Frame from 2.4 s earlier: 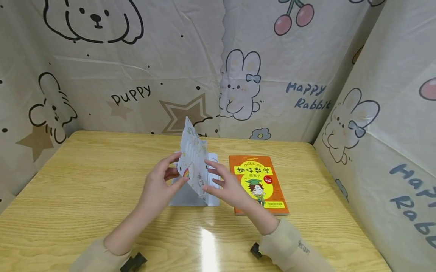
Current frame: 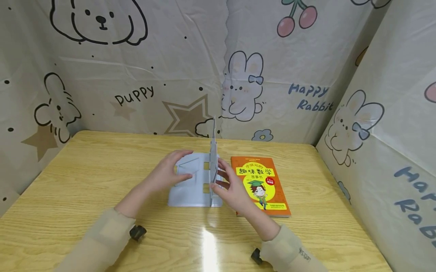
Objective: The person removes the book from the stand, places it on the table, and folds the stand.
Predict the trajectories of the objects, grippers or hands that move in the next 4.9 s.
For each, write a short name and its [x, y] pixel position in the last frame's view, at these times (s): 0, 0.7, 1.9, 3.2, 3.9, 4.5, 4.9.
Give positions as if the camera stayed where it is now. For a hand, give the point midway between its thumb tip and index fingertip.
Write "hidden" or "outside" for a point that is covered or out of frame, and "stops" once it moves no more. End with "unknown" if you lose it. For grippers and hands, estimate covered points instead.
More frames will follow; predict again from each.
left hand: [193, 162] [189, 170] [192, 174] [192, 177] [195, 163] [194, 148] [196, 143]

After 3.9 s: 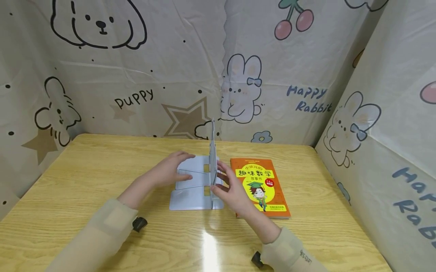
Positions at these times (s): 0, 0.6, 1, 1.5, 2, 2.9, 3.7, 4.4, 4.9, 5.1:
light blue unicorn book stand: [211, 170] [209, 168] [207, 168] [204, 168] [200, 167] [199, 168] [195, 170] [190, 171] [187, 174] [187, 175]
left hand: [194, 165] [193, 150] [195, 145] [198, 143] [200, 145] [193, 147] [183, 150] [171, 157] [164, 162] [162, 164]
right hand: [213, 172] [212, 172] [209, 172] [205, 173] [201, 174] [204, 172] [213, 164] [213, 166] [211, 170] [211, 172]

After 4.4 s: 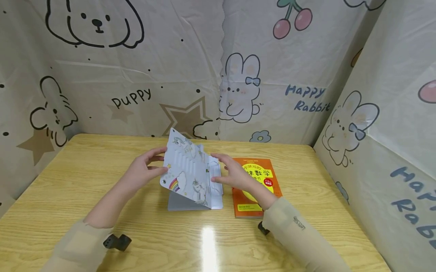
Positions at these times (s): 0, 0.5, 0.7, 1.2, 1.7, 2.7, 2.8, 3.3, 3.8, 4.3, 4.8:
light blue unicorn book stand: [189, 172] [185, 174] [185, 175] [183, 176] [183, 177] [183, 180] stops
left hand: [169, 157] [162, 162] [160, 164] [158, 168] [156, 170] [155, 180] [155, 181] [157, 181] [179, 175] [188, 178] [188, 179]
right hand: [211, 166] [210, 170] [210, 172] [209, 173] [209, 174] stops

